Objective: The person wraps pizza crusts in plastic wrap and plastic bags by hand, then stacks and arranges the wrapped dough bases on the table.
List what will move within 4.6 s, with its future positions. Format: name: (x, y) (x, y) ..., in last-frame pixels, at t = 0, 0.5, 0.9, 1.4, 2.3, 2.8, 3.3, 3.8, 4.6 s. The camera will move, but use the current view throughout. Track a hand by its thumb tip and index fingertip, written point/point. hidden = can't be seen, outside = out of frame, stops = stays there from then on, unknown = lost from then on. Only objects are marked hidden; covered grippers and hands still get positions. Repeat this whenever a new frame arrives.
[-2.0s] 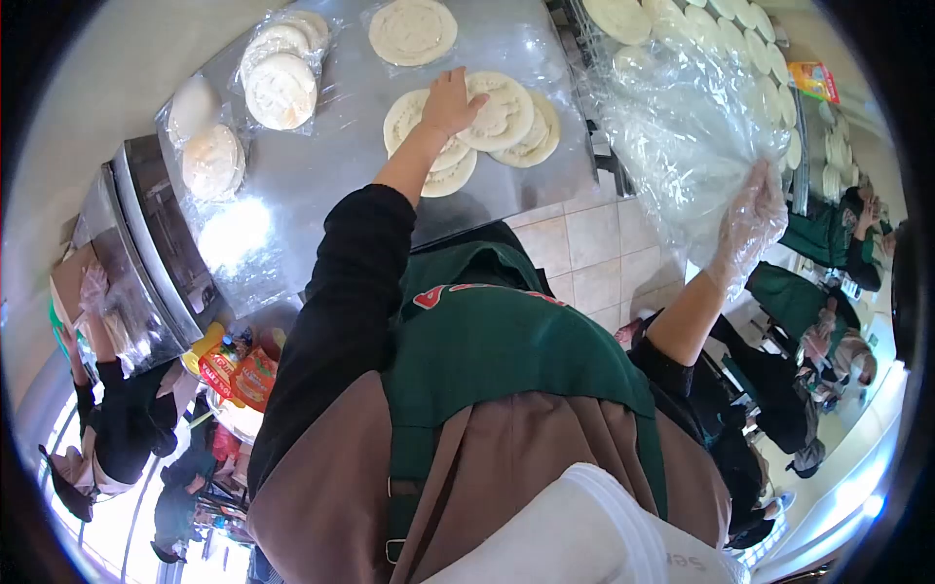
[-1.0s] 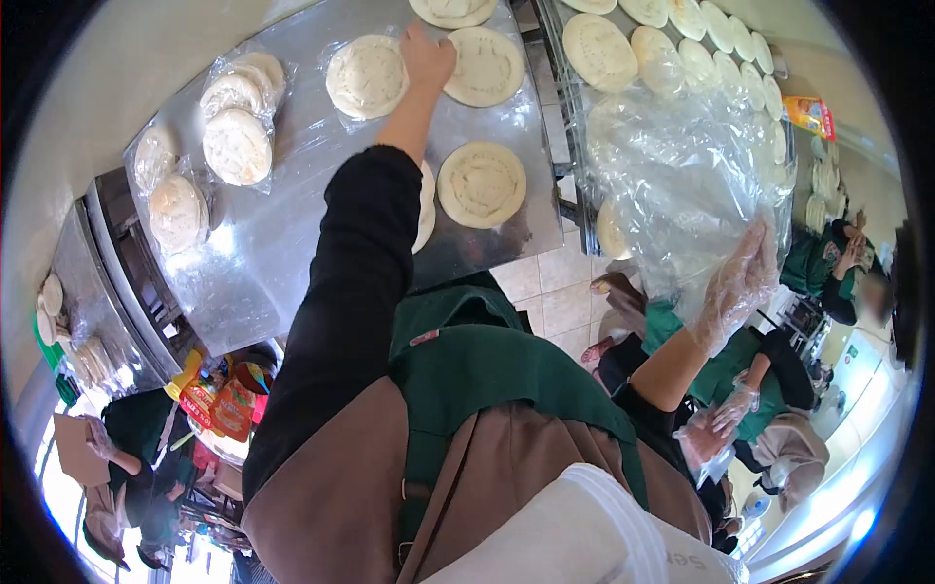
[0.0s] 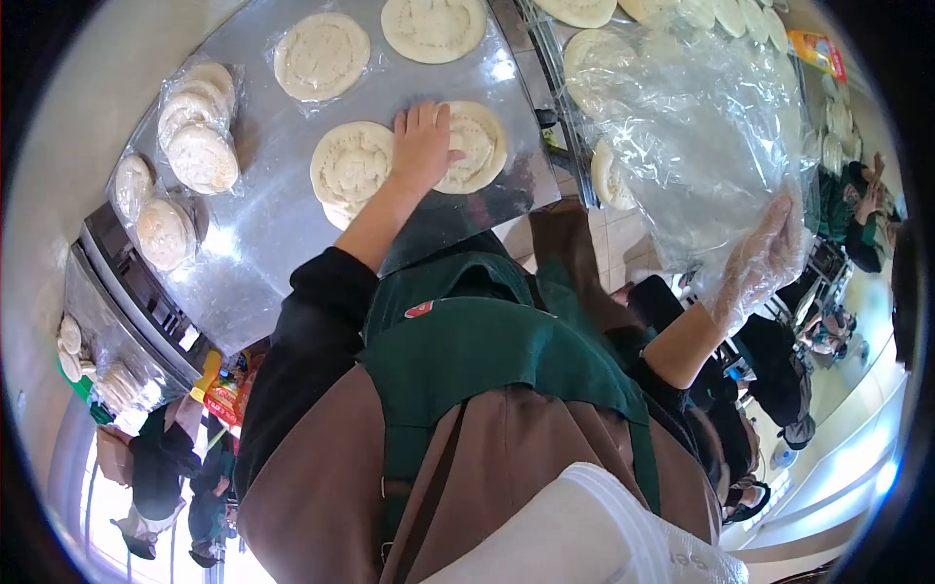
bunch of clear plastic wrap: (704, 153) (697, 154) (688, 164) (666, 164) (679, 229) (667, 206) (645, 189) (626, 163) (626, 155)
round pizza crust: (465, 146) (477, 102) stops
round pizza crust: (355, 164) (355, 164) (355, 164) (372, 169) (501, 187) (518, 177) stops
round pizza crust: (345, 210) (345, 210) (345, 210) (345, 210) (345, 210) (345, 210) (345, 210) (345, 210) (342, 168)
plastic-wrapped pizza crust: (321, 57) (321, 57) (321, 57) (321, 57) (321, 57) (321, 57) (321, 53) (288, 199) (290, 265)
left hand: (461, 150)/(449, 105) (466, 96)/(442, 58) (464, 84)/(429, 49) (346, 164)/(321, 149) (486, 231)/(492, 209) (504, 227)/(516, 208) (312, 80)/(277, 94) (261, 222)/(252, 204) (329, 162)/(332, 156)
right hand: (782, 198)/(786, 182) (782, 204)/(785, 186) (770, 202)/(773, 183) (762, 199)/(769, 183) (752, 285)/(763, 267) (753, 266)/(764, 245) (751, 232)/(760, 207) (741, 199)/(748, 171) (733, 201)/(746, 166)

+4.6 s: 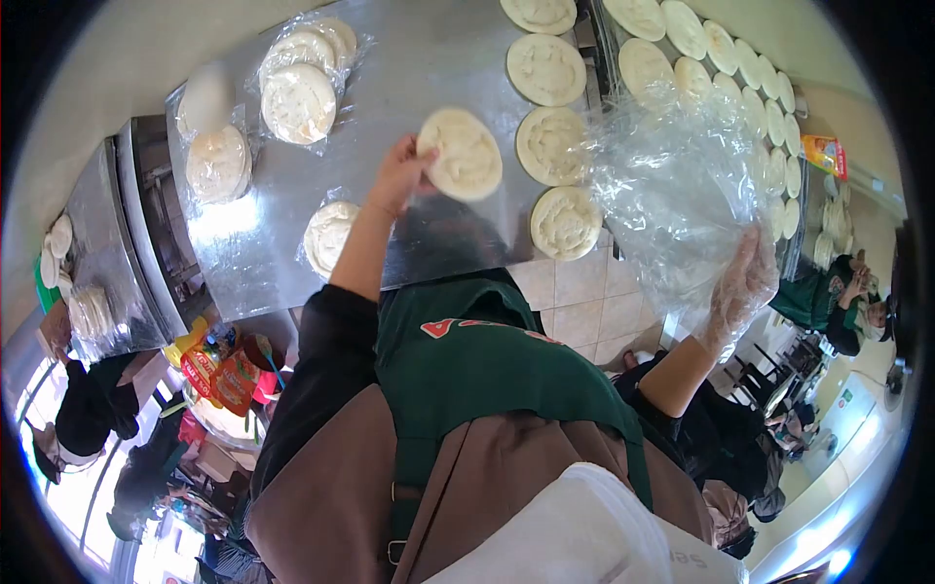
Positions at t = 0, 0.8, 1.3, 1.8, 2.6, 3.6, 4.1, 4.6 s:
bunch of clear plastic wrap: (684, 197) (601, 184) (563, 192) (488, 188) (508, 133) (473, 118) (533, 112) (539, 157)
round pizza crust: (460, 153) (453, 6) stops
round pizza crust: (298, 104) (298, 104) (308, 121) (342, 107) (508, 231) (448, 203) (431, 203) (499, 290)
left hand: (440, 148)/(436, 146) (360, 30)/(317, 17) (293, 109)/(272, 115) (330, 158)/(319, 123) (408, 320)/(424, 307) (377, 294)/(376, 287) (381, 284)/(339, 259) (485, 318)/(500, 284)
right hand: (749, 230)/(758, 211) (686, 195)/(699, 166) (648, 186)/(653, 137) (578, 181)/(544, 158) (590, 196)/(567, 186) (550, 169)/(531, 152) (561, 172)/(546, 144) (531, 255)/(529, 219)

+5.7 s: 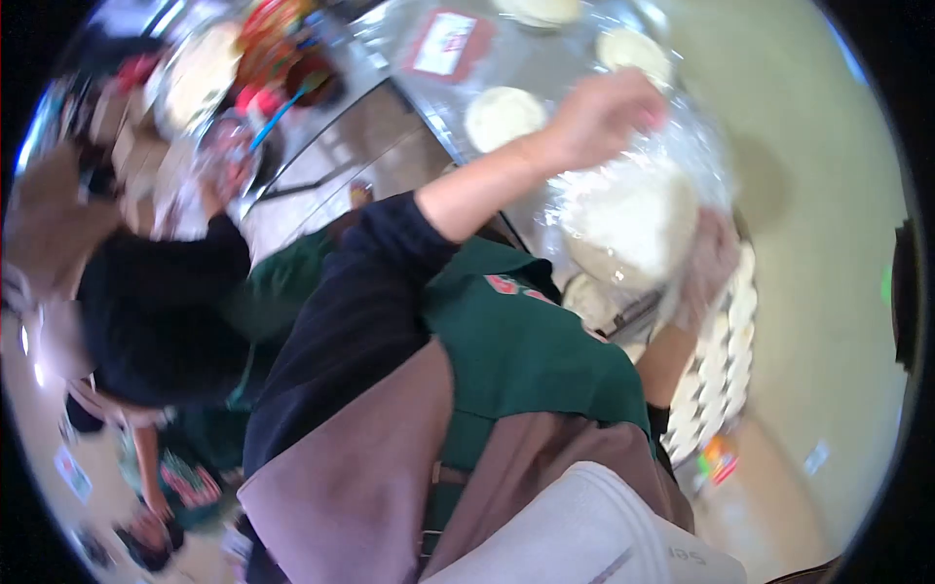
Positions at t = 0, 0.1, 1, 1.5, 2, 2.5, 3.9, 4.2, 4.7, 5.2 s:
bunch of clear plastic wrap: (679, 153) (698, 153) (733, 232) (742, 256) (730, 273) (700, 294) (692, 220) (749, 184) (757, 199) (748, 205)
round pizza crust: (628, 219) (626, 210) (646, 221) (659, 250) (646, 263) (651, 215) (663, 157) stops
round pizza crust: (633, 58) (633, 58) (633, 58) (633, 58) (633, 58) (633, 58) (688, 85) (694, 182) (697, 211) (684, 215)
left hand: (641, 117)/(653, 117) (652, 94)/(656, 94) (685, 140)/(670, 144) (673, 191)/(680, 197) (663, 222)/(672, 219) (658, 190)/(662, 187) (656, 86)/(665, 82) (662, 180)/(666, 187) (716, 161)/(735, 157) (709, 153)/(716, 158)
right hand: (708, 214)/(704, 210) (709, 218)/(704, 214) (720, 268)/(712, 269) (725, 285)/(721, 287) (715, 293)/(713, 298) (711, 320)/(707, 324) (708, 260)/(710, 250) (742, 238)/(722, 222) (741, 249)/(734, 246) (734, 242)/(730, 241)

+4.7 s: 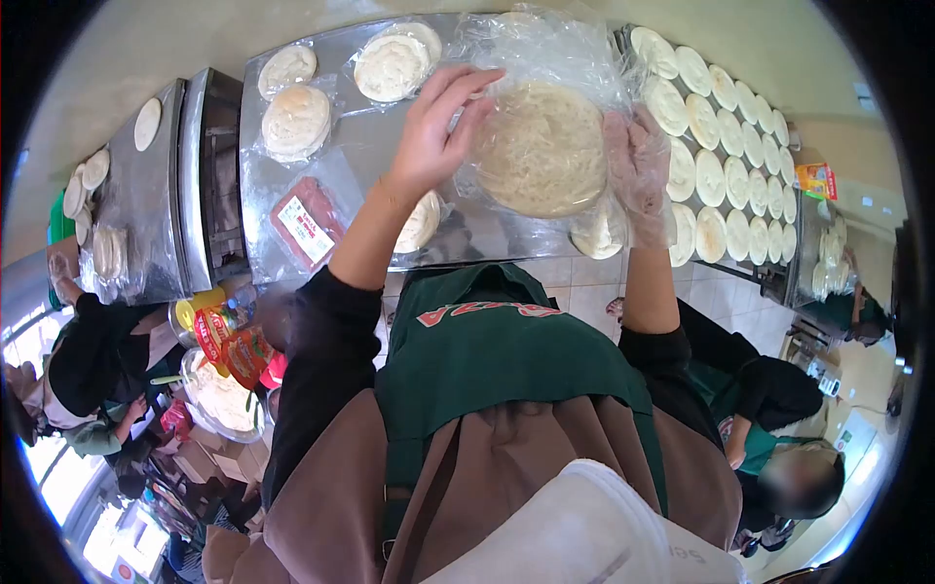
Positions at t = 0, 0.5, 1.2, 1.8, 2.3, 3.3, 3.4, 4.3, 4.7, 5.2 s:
bunch of clear plastic wrap: (562, 58) (567, 69) (583, 60) (578, 86) (589, 102) (631, 143) (631, 144) (672, 196) (602, 169) (545, 195)
plastic-wrapped pizza crust: (411, 218) (411, 218) (411, 218) (411, 218) (411, 218) (411, 218) (411, 218) (411, 218) (405, 213) (412, 105)
round pizza crust: (541, 149) (543, 159) (545, 140) (526, 132) (540, 156) (573, 175) (570, 179) (512, 176) stops
left hand: (491, 109)/(496, 80) (484, 100)/(494, 93) (473, 114)/(468, 121) (411, 83)/(410, 87) (480, 146)/(490, 133) (540, 182)/(550, 151) (541, 183)/(552, 155) (489, 211)/(502, 177) (387, 197)/(375, 180) (387, 148)/(392, 122)
right hand: (607, 118)/(602, 120) (597, 117)/(596, 115) (604, 123)/(603, 116) (595, 120)/(593, 117) (604, 137)/(609, 134) (628, 173)/(628, 178) (628, 175)/(628, 179) (720, 212)/(720, 200) (673, 189)/(652, 142) (582, 172)/(574, 162)

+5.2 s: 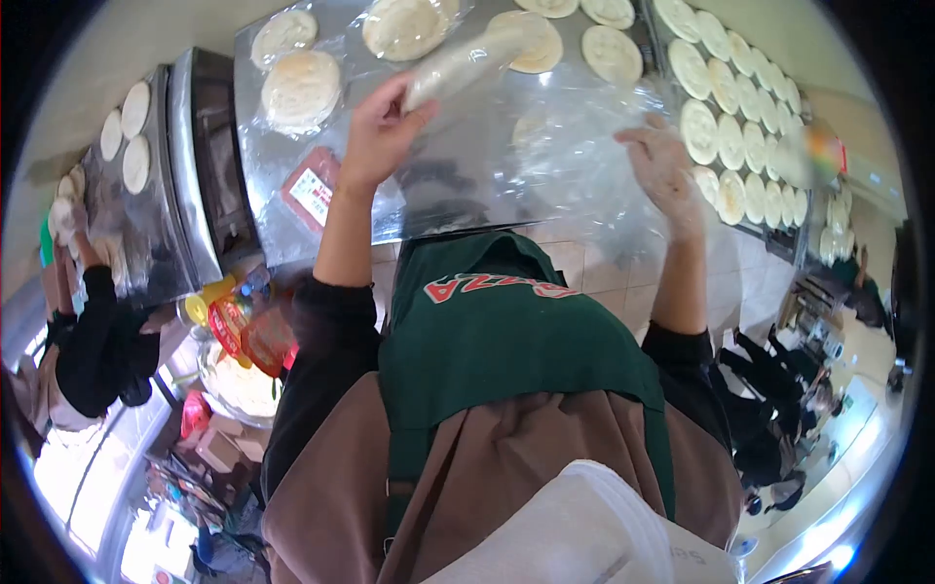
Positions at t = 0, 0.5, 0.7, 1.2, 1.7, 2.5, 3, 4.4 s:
bunch of clear plastic wrap: (599, 164) (542, 71) (643, 71) (770, 215) (702, 131) (707, 125) (656, 97) (668, 99)
plastic-wrapped pizza crust: (465, 66) (586, 162) (599, 156) (686, 236) (650, 181) (634, 160) (603, 158) (638, 168)
left hand: (435, 112)/(441, 84) (530, 183)/(576, 213) (532, 127)/(580, 85) (639, 132)/(657, 105) (628, 75)/(629, 70) (590, 61)/(590, 58) (584, 61)/(593, 57) (615, 81)/(640, 87)
right hand: (638, 143)/(629, 131) (651, 116)/(629, 110) (685, 139)/(664, 129) (735, 240)/(716, 229) (696, 201)/(705, 192) (705, 178)/(690, 181) (677, 153)/(658, 156) (706, 145)/(681, 150)

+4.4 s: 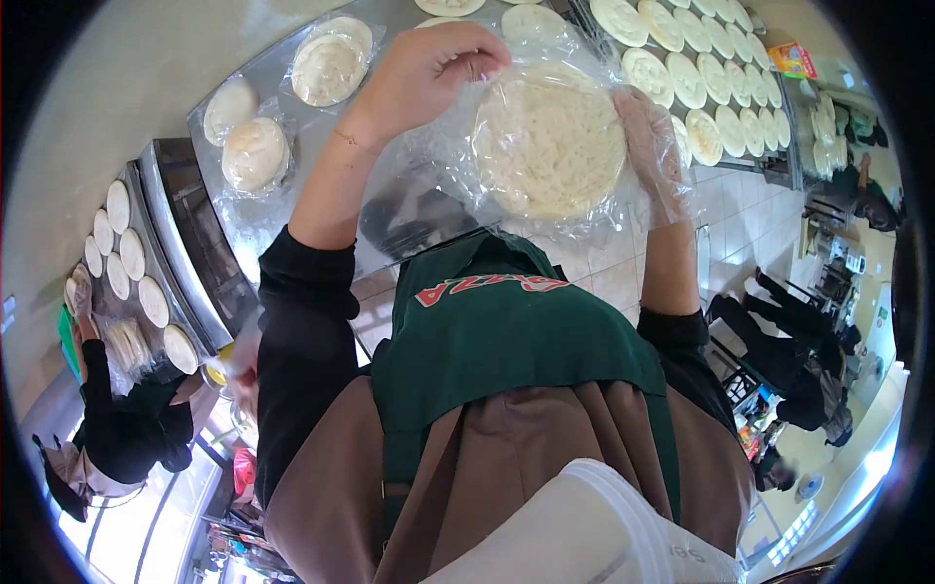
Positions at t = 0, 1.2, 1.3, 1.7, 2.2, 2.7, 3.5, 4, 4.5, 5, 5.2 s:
bunch of clear plastic wrap: (562, 58) outside outside (567, 5) (532, 3) outside outside outside outside outside outside
plastic-wrapped pizza crust: (548, 142) (537, 78) (531, 81) (517, 84) (511, 87) (500, 91) (469, 107) (394, 71) (383, 50) (374, 92) (386, 100)
left hand: (482, 66)/(509, 60) (449, 17)/(428, 34) (457, 25)/(440, 46) (423, 36)/(432, 44) (430, 35)/(430, 40) (390, 42)/(398, 35) (373, 75)/(381, 67) (301, 54)/(264, 7) (325, 171)/(310, 158) (256, 160)/(250, 157) (281, 143)/(272, 145)
right hand: (618, 91)/(598, 106) (622, 59)/(616, 67) (612, 64)/(607, 72) (587, 68)/(587, 72) (584, 63)/(582, 70) (584, 43)/(569, 57) (548, 45)/(542, 65) (495, 7)/(494, 14) outside (477, 17)/(470, 22) (484, 27)/(480, 27)

